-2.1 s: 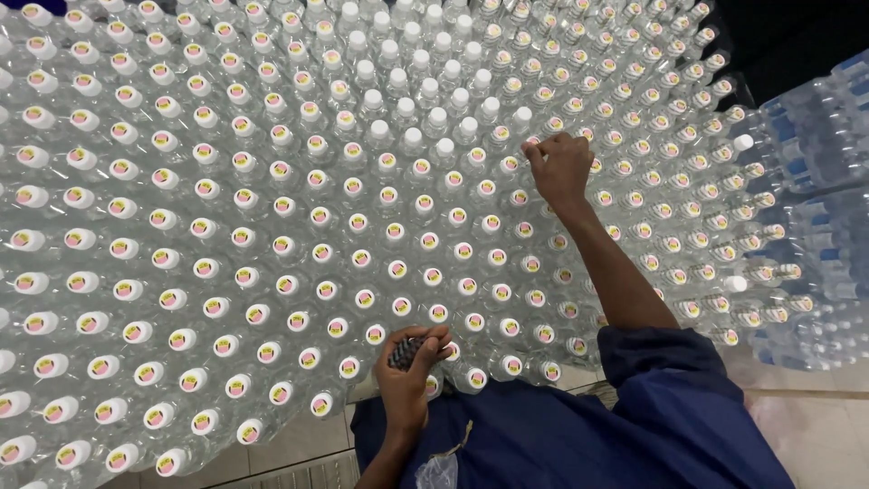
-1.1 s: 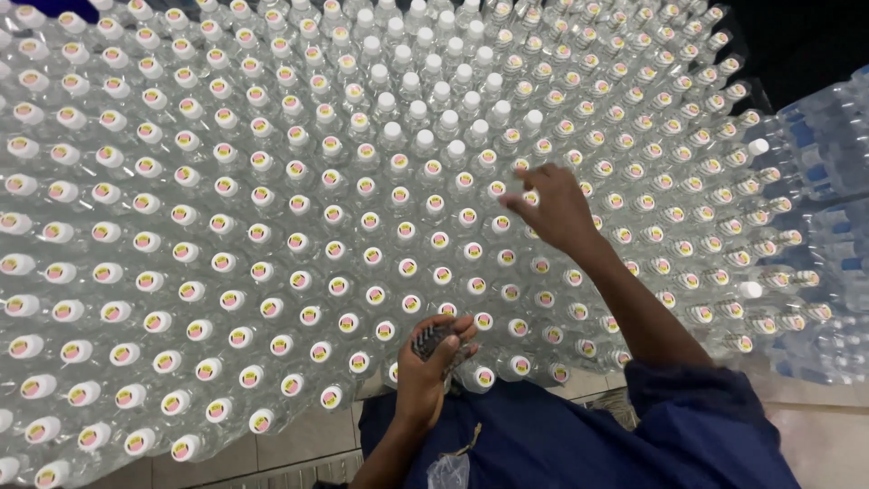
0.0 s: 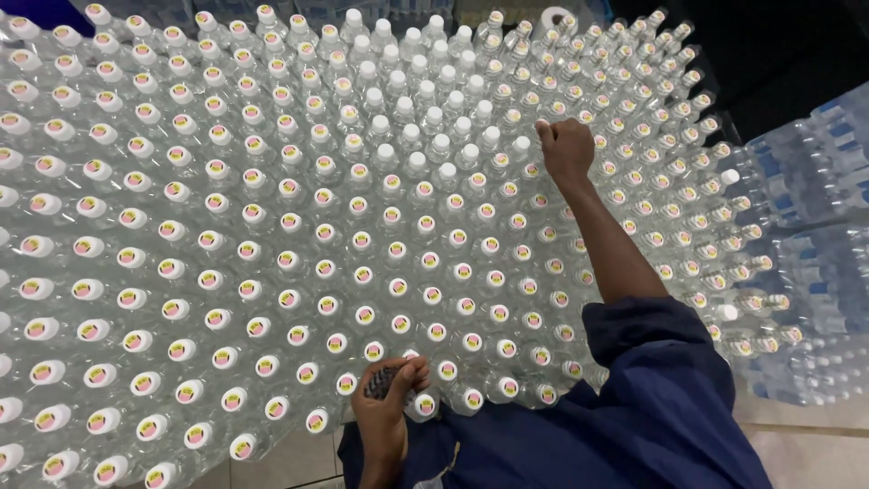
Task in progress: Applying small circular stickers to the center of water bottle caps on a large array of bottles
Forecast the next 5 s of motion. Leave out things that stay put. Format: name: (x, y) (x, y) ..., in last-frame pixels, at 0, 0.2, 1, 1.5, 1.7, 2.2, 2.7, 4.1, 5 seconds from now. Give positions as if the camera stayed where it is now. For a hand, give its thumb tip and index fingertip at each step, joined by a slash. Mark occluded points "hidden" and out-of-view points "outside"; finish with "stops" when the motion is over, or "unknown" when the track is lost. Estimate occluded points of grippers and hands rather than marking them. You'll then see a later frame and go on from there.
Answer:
stack of printed clear plastic cap seals: (383, 382) (379, 379) (381, 367) (391, 368) (393, 371) (403, 349) (408, 349) (367, 367) (378, 381)
left hand: (412, 364)/(406, 360) (406, 362)/(402, 357) (407, 352)/(405, 347) (411, 354)/(405, 345) (406, 358)/(403, 346) (422, 345)/(424, 330) (435, 340)/(425, 336) (388, 350)/(381, 345) (387, 367)/(386, 356)
right hand: (539, 119)/(551, 149) (533, 118)/(544, 148) (518, 147)/(531, 153) (513, 153)/(536, 147) (511, 156)/(531, 157) (497, 164)/(509, 133) (438, 321)/(434, 322) (491, 137)/(505, 152) (464, 188)/(483, 174)

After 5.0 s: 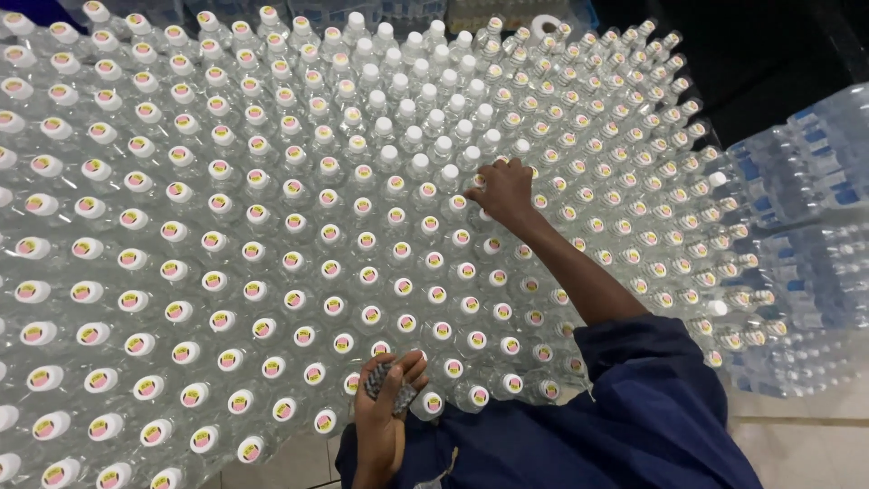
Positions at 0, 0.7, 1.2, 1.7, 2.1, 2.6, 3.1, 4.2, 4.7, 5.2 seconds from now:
stack of printed clear plastic cap seals: (386, 382) (432, 378) (396, 387) (388, 388) (383, 386) (405, 376) (372, 398) (347, 393) stops
left hand: (395, 367)/(393, 358) (452, 374)/(451, 361) (409, 377)/(409, 362) (401, 378)/(407, 363) (398, 378)/(401, 363) (437, 377)/(425, 368) (404, 397)/(396, 393) (375, 385)/(370, 383) stops
right hand: (463, 191)/(482, 178) (520, 152)/(527, 143) (524, 169)/(528, 166) (493, 208)/(498, 213) (480, 218)/(492, 202) (435, 379)/(431, 364) (509, 269)/(515, 281) (514, 232)/(514, 253) (516, 230)/(521, 245) (491, 237)/(505, 244)

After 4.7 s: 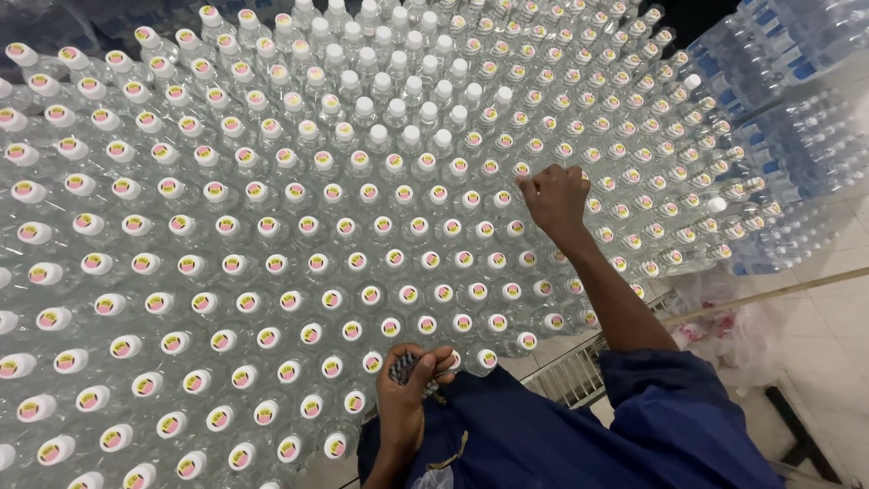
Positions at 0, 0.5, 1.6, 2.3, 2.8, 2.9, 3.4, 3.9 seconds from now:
stack of printed clear plastic cap seals: (406, 368) (409, 368) (448, 369) (425, 366) (426, 359) (428, 360) (437, 355) (460, 347)
left hand: (430, 355)/(425, 356) (432, 355)/(425, 355) (479, 368)/(467, 361) (453, 356)/(443, 352) (455, 352)/(444, 347) (456, 352)/(445, 347) (464, 348)/(455, 342) (483, 348)/(473, 332)
right hand: (521, 177)/(527, 191) (498, 190)/(512, 193) (488, 349)/(482, 348) (542, 243)/(543, 255) (541, 243)/(547, 254) (537, 245)/(542, 256) (507, 270)/(529, 255) (486, 345)/(485, 330)

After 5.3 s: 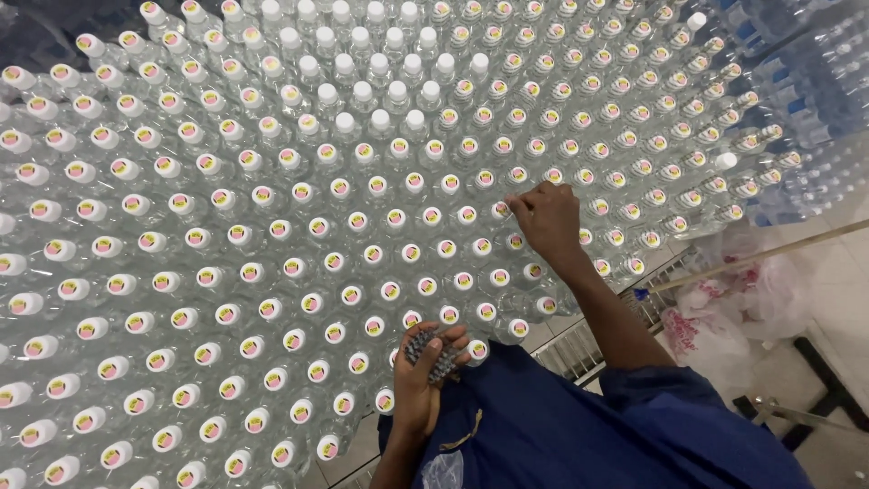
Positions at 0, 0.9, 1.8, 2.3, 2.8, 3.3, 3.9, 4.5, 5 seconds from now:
stack of printed clear plastic cap seals: (429, 353) (446, 361) (479, 372) (477, 394) (451, 388) (427, 395) (403, 398) (424, 393) (453, 382)
left hand: (437, 341)/(435, 328) (474, 359)/(469, 352) (509, 362)/(503, 357) (506, 380)/(499, 375) (482, 379)/(476, 372) (458, 386)/(452, 377) (435, 391)/(432, 386) (444, 372)/(436, 369) (471, 361)/(461, 359)
right hand: (509, 199)/(515, 205) (482, 346)/(479, 333) (564, 310)/(563, 311) (549, 308)/(548, 306) (545, 308)/(547, 296) (531, 317)/(544, 296) (583, 282)/(585, 265) (539, 98)/(510, 97) (540, 94)/(519, 82)

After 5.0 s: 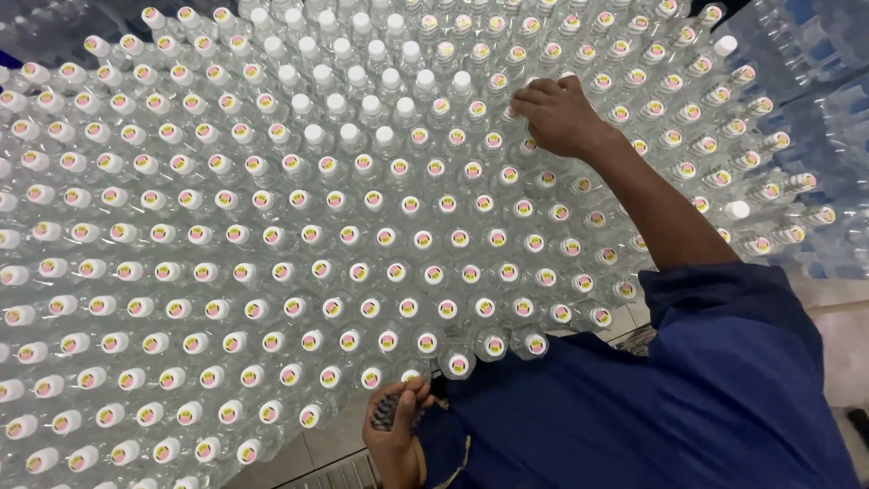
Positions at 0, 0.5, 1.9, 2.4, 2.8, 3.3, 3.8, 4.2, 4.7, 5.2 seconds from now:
stack of printed clear plastic cap seals: (387, 409) (395, 413) (327, 457) (302, 458) (315, 452) (349, 479) (349, 451) (350, 450) (339, 447) (343, 456)
clear plastic cap seal: hidden hidden (489, 379) (479, 370) (479, 368) (472, 366) (458, 372) stops
clear plastic cap seal: hidden hidden hidden hidden hidden hidden hidden (380, 438) (432, 384) (430, 389)
left hand: (409, 391)/(402, 386) (417, 393)/(412, 388) (357, 462)/(356, 449) (327, 461)/(328, 447) (326, 453)/(340, 426) outside/(378, 454) (363, 468)/(375, 437) (371, 464)/(374, 435) (355, 460)/(363, 429) (348, 479)/(365, 432)
right hand: (531, 117)/(511, 102) (498, 143)/(512, 90) (496, 376)/(499, 383) (487, 363)/(484, 372) (476, 361)/(487, 364) (456, 360)/(484, 347) (388, 451)/(403, 422) (392, 435)/(395, 427) (441, 377)/(444, 387) (439, 380)/(445, 389)

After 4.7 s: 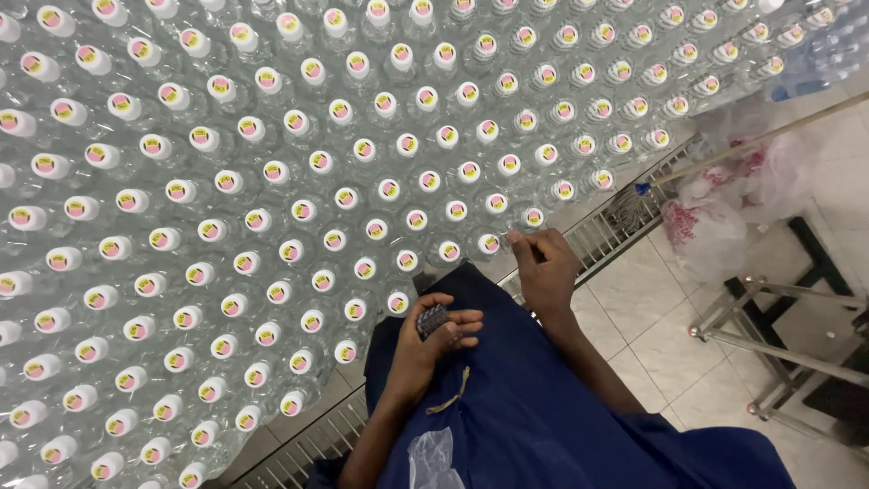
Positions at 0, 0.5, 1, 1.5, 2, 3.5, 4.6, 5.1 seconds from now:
stack of printed clear plastic cap seals: (433, 321) (437, 330) (436, 326) (439, 315) (458, 302) (434, 304) (465, 289) (449, 303)
left hand: (456, 326)/(450, 301) (450, 346)/(451, 304) (448, 342)/(452, 303) (452, 326)/(455, 292) (480, 303)/(472, 285) (455, 297)/(450, 282) (492, 289)/(474, 267) (462, 300)/(460, 280)
right hand: (513, 233)/(515, 244) (509, 238)/(516, 247) (479, 252)/(499, 227) (481, 256)/(499, 226) (485, 291)/(483, 281) (497, 199)/(511, 197) (489, 279)/(489, 269) (535, 149)/(538, 153)

